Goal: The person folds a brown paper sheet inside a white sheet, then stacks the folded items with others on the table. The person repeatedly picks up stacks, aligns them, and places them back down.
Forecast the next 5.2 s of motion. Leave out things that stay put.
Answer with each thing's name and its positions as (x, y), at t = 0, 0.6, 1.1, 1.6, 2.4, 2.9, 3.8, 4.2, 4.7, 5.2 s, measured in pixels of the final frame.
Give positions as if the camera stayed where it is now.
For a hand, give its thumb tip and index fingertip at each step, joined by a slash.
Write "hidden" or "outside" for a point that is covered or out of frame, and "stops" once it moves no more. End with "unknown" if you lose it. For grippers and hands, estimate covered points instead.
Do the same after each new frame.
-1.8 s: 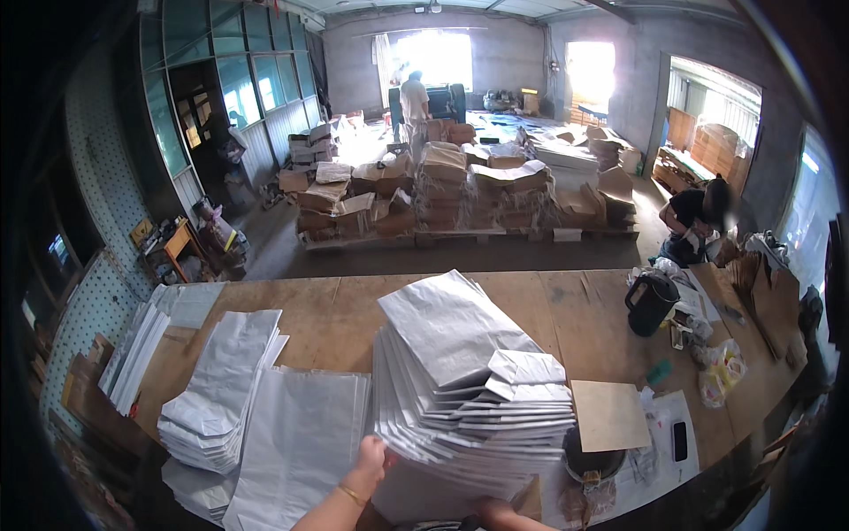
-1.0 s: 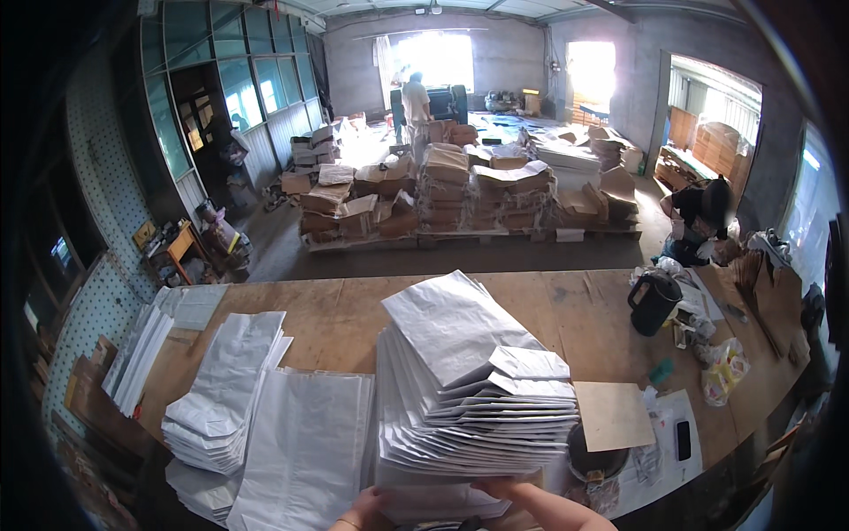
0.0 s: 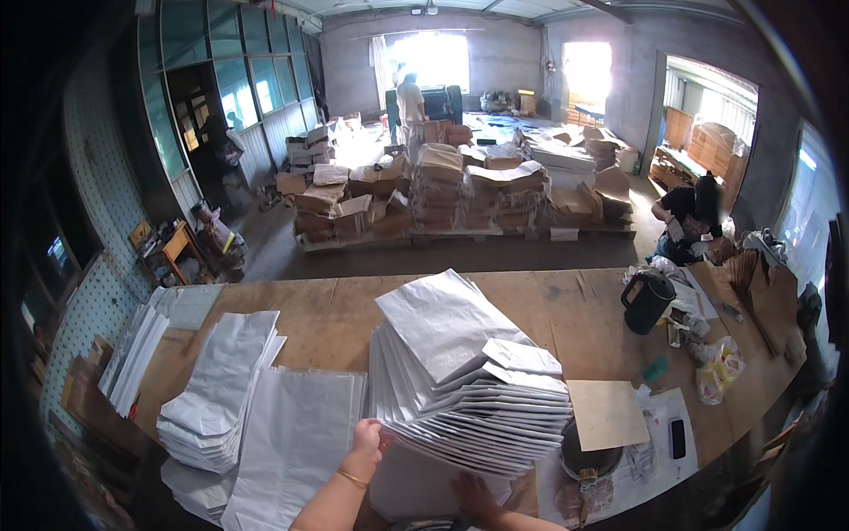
left hand: (379, 427)/(381, 423) (378, 442)/(380, 436) (379, 496)/(383, 495) (372, 486)/(381, 488) (376, 433)/(381, 429) (366, 456)/(372, 455) (374, 478)/(377, 480) (376, 428)/(383, 427) (363, 460)/(369, 460) (386, 497)/(393, 495)
right hand: (460, 501)/(455, 482) (461, 494)/(459, 480) (465, 479)/(466, 462) (490, 486)/(494, 475) (455, 498)/(455, 478) (467, 491)/(466, 480) (492, 501)/(492, 492) (455, 493)/(456, 480) (470, 496)/(467, 489) (478, 489)/(480, 479)

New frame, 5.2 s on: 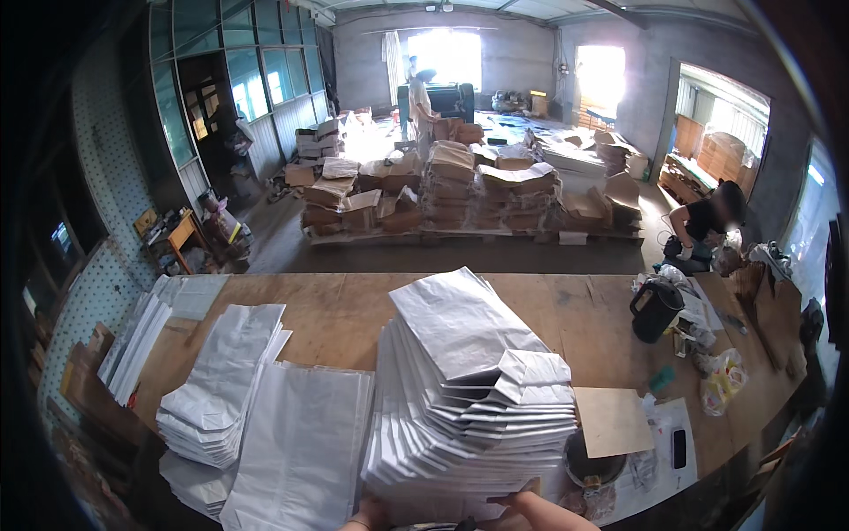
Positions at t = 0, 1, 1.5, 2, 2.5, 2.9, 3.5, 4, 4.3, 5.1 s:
left hand: (387, 497)/(394, 495) (382, 445)/(386, 439) (379, 447)/(386, 442) (389, 509)/(399, 506) (375, 496)/(376, 496) (374, 477)/(377, 474) (380, 441)/(384, 438) (372, 487)/(379, 486) (393, 501)/(398, 492) (389, 495)/(393, 492)
right hand: (481, 492)/(483, 482) (460, 499)/(458, 483) (470, 495)/(470, 490) (467, 491)/(473, 472) (493, 489)/(501, 472) (490, 514)/(493, 497) (476, 502)/(469, 488) (467, 490)/(469, 475) (468, 488)/(469, 472) (486, 488)/(490, 472)

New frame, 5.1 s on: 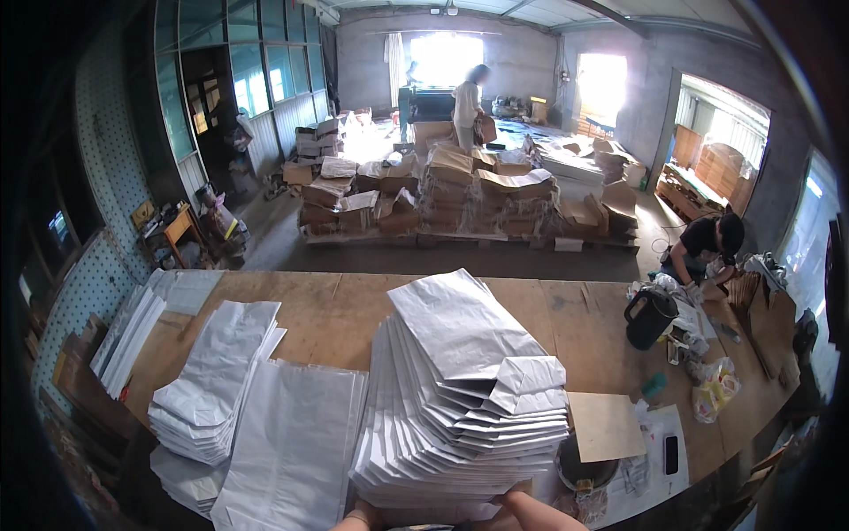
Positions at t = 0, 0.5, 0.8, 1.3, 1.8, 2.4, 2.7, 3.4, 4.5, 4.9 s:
stack of white paper bags: (459, 386) (458, 385) (463, 375) (462, 377) (455, 392) (443, 405) (448, 409) (449, 394) (461, 408) (460, 404)
left hand: (381, 497)/(385, 493) (369, 485)/(373, 482) (377, 433)/(385, 430) (378, 444)/(385, 444) (386, 494)/(380, 481) (364, 492)/(371, 491) (364, 479)/(375, 479) (371, 430)/(379, 429) (360, 495)/(362, 492) (363, 494)/(362, 496)
right hand: (478, 491)/(482, 475) (476, 526)/(477, 512) (452, 513)/(453, 491) (456, 505)/(454, 484) (477, 493)/(486, 472) (505, 493)/(502, 495) (513, 484)/(508, 481) (458, 502)/(449, 490) (506, 485)/(508, 484) (507, 491)/(503, 495)

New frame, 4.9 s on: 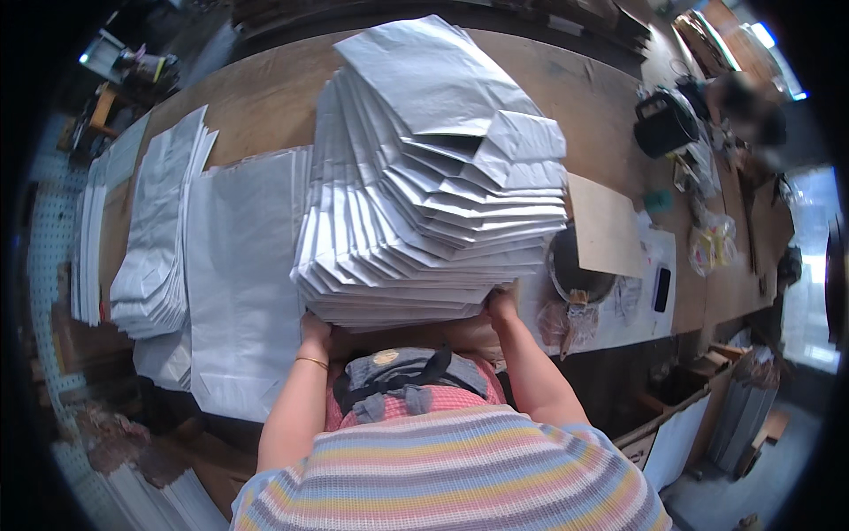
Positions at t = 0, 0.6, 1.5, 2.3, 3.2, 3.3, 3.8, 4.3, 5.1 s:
stack of white paper bags: (430, 173) (426, 172) (421, 173) (431, 177) (420, 184) (418, 185) (406, 187) (397, 194) (388, 210)
left hand: (328, 303)/(328, 303) (284, 283)/(295, 287) (307, 273)/(307, 270) (334, 267)/(335, 270) (389, 276)/(367, 245) (379, 277)/(353, 243) (362, 289)/(341, 266) (337, 290)/(313, 267) (362, 319)/(321, 280)
right hand: (489, 284)/(484, 288) (553, 257)/(536, 255) (527, 270)/(518, 261) (516, 267)/(520, 248) (457, 259)/(454, 230) (455, 267)/(451, 230) (430, 269)/(418, 253) (417, 279)/(407, 259) (407, 303)/(390, 269)

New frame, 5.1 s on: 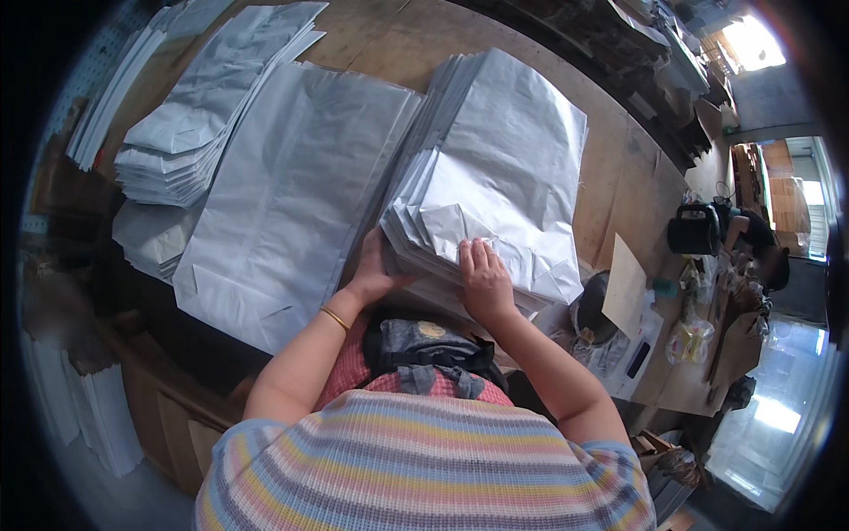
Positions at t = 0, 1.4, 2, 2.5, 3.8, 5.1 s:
stack of white paper bags: (491, 192) (484, 200) (482, 199) (499, 205) (494, 182) (474, 180)
left hand: (413, 277)/(389, 222) (398, 261)/(386, 229) (391, 268)/(371, 238) (470, 269)/(473, 240) (441, 264)/(436, 235) (387, 263)/(370, 228)
right hand: (464, 281)/(467, 243) (466, 290)/(471, 280) (471, 287)/(473, 280) (436, 305)/(443, 290) (506, 269)/(519, 262) (489, 297)/(518, 276)

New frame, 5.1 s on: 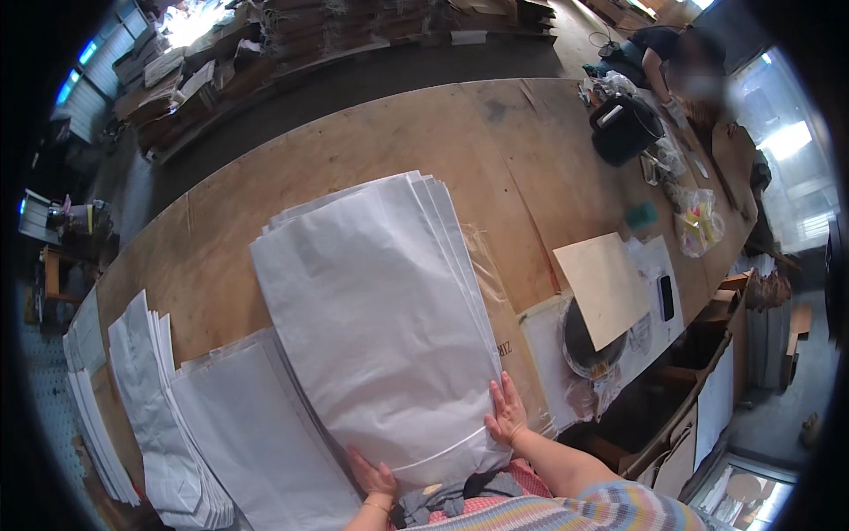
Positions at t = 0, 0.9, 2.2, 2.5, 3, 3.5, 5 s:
stack of white paper bags: (385, 332) (383, 330) (388, 347) (389, 351) (397, 352) (321, 389) (308, 360)
left hand: (386, 464)/(351, 448) (392, 470)/(357, 456) (334, 413)/(344, 411) (341, 423)/(352, 419) (343, 408)/(329, 408) (221, 440)/(210, 435) (296, 447)/(301, 436)
right hand: (485, 418)/(495, 382) (490, 421)/(499, 386) (459, 361)/(482, 341) (461, 363)/(474, 342) (470, 341)/(469, 340) (378, 431)/(378, 433) (333, 288)/(362, 272)

